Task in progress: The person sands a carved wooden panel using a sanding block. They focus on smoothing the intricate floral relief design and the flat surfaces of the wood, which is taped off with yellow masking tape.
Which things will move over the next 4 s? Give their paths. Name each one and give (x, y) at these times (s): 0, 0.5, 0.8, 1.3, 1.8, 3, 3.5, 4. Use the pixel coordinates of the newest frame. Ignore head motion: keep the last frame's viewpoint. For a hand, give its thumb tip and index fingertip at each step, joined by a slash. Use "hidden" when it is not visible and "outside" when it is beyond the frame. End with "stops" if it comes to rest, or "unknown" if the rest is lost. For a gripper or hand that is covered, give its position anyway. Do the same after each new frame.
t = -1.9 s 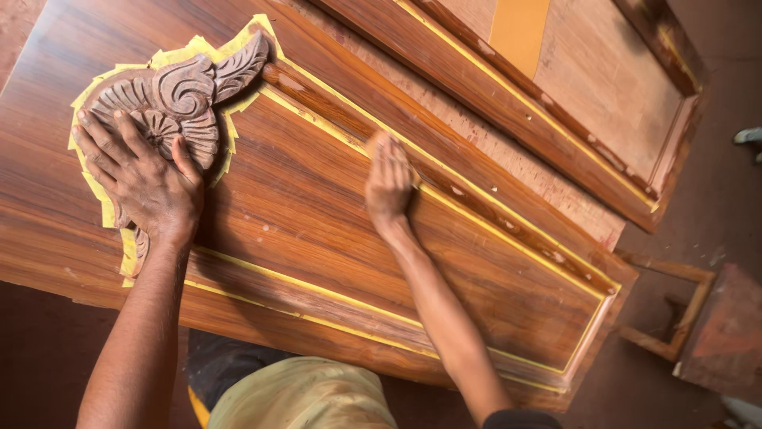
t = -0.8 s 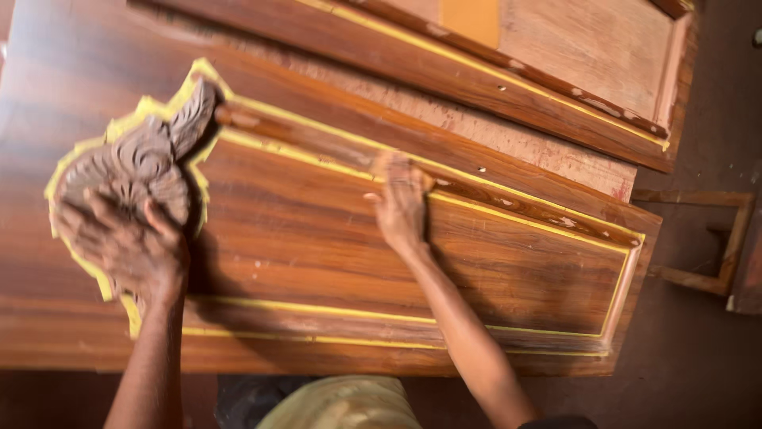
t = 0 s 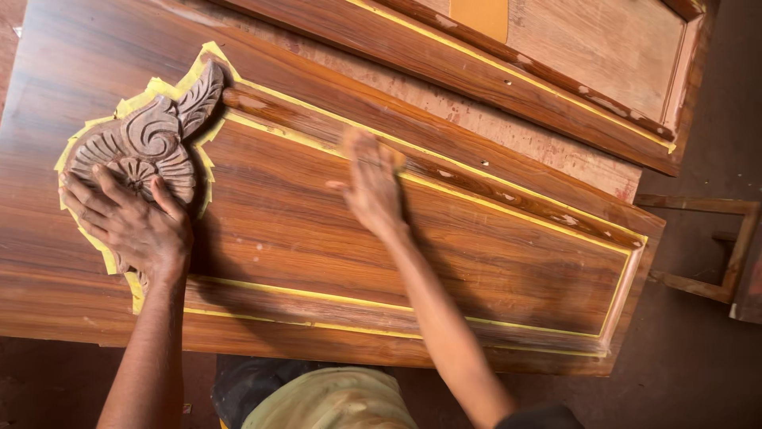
small folded orange sandpaper: (371, 149) (445, 174) (416, 168) (431, 169) (434, 163) (293, 112) (259, 98) (255, 109)
left hand: (155, 176)/(94, 168) (161, 195)/(101, 187) (158, 200)/(103, 193) (148, 213)/(114, 215) unknown
right hand: (336, 183)/(361, 138) (416, 195)/(446, 162) (386, 191)/(425, 157) (409, 195)/(436, 162) (447, 174)/(429, 156) (277, 120)/(292, 115) (254, 111)/(277, 112) (252, 109)/(276, 117)

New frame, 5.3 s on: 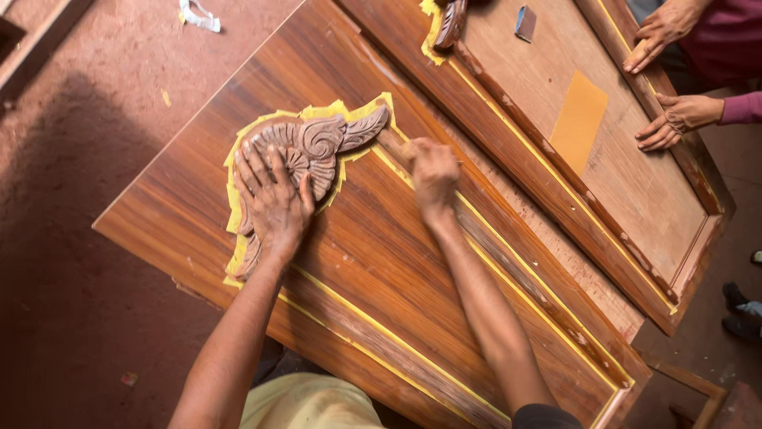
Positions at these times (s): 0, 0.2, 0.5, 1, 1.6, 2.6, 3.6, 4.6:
small folded orange sandpaper: (399, 147) (396, 142) (411, 162) (386, 132) (410, 160) (382, 103) (378, 115) (383, 134)
left hand: (305, 174)/(267, 147) (306, 174)/(267, 147) (305, 173)/(266, 145) (303, 175)/(264, 147) (303, 175)/(263, 147) (298, 176)/(259, 148) (289, 176)/(248, 148) (298, 176)/(260, 148)
right hand: (419, 151)/(416, 142) (401, 152)/(398, 138) (406, 162)/(408, 152) (394, 147)/(390, 140) (411, 160)/(405, 154) (381, 102)/(384, 109) (374, 104)/(375, 108) (384, 138)/(395, 151)

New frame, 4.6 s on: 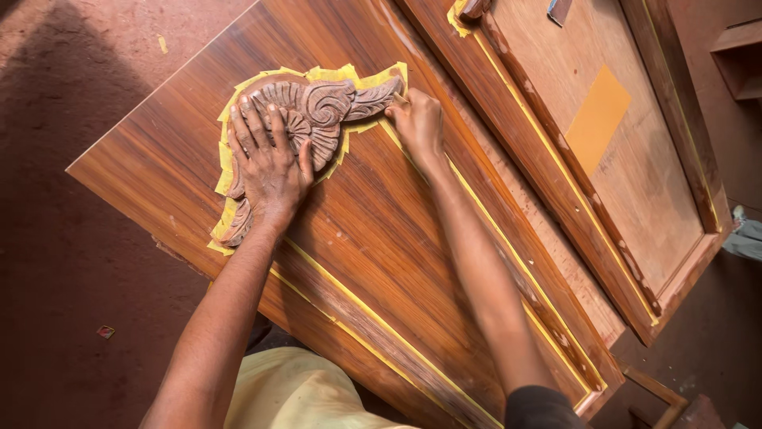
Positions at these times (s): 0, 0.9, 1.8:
small folded orange sandpaper: (399, 104) (526, 257) (564, 301)
right hand: (399, 109)/(409, 123) (517, 251)/(531, 251) (552, 301)/(557, 278)

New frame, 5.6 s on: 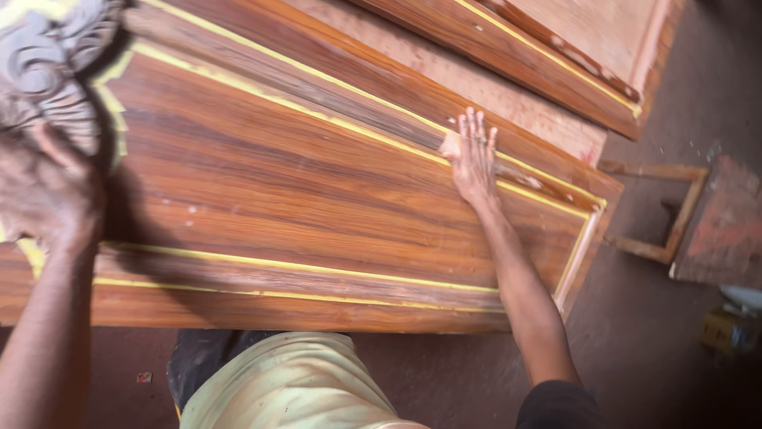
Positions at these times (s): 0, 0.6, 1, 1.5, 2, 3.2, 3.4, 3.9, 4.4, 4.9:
small folded orange sandpaper: (452, 145) (312, 83) (369, 112) (258, 54) (519, 216) (142, 373) (159, 340) (323, 283) (438, 280) (472, 275)
right hand: (444, 141)/(454, 106) (313, 90)/(305, 44) (365, 113)/(363, 73) (282, 67)/(245, 25) (504, 219)/(516, 222) (242, 371)/(263, 344) (221, 372)/(224, 353) (412, 336)/(413, 332) (544, 284)/(545, 282) (540, 285)/(544, 285)

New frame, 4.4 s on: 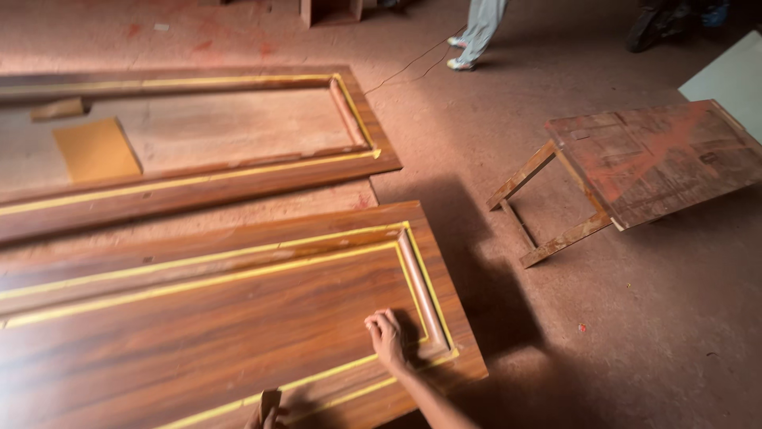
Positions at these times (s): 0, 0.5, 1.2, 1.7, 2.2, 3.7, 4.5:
small folded orange sandpaper: (270, 400) (302, 370) (261, 363) (213, 296) (331, 260) hidden (295, 270)
left hand: (276, 387)/(278, 375) (302, 365)/(304, 359) (265, 365)/(250, 355) (231, 295)/(220, 273) (340, 265)/(324, 236) (370, 247)/(343, 228) (144, 338)/(98, 358)
right hand: (369, 323)/(369, 320) (360, 327)/(362, 324) (348, 296)/(359, 294) (351, 294)/(361, 293) (353, 296)/(362, 294) (369, 296)/(370, 288) (291, 274)/(293, 269)

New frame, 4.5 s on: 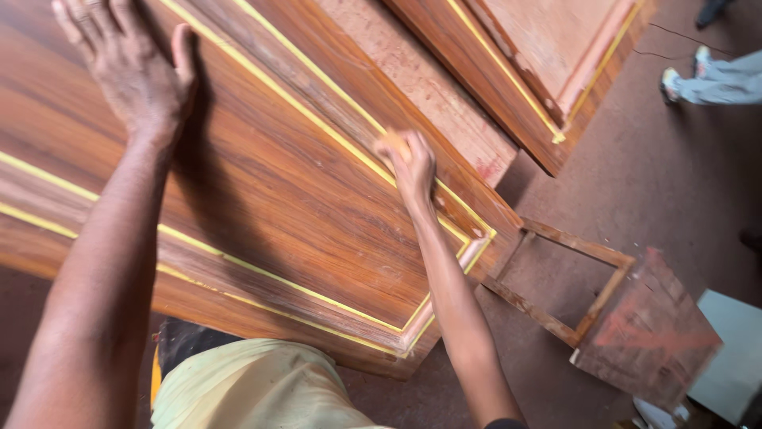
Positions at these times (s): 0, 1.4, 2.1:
small folded orange sandpaper: (394, 144) (364, 105) (409, 170)
left hand: (182, 30)/outside outside (171, 27)/outside
right hand: (387, 143)/(393, 140) (355, 115)/(369, 110) (408, 166)/(399, 153)

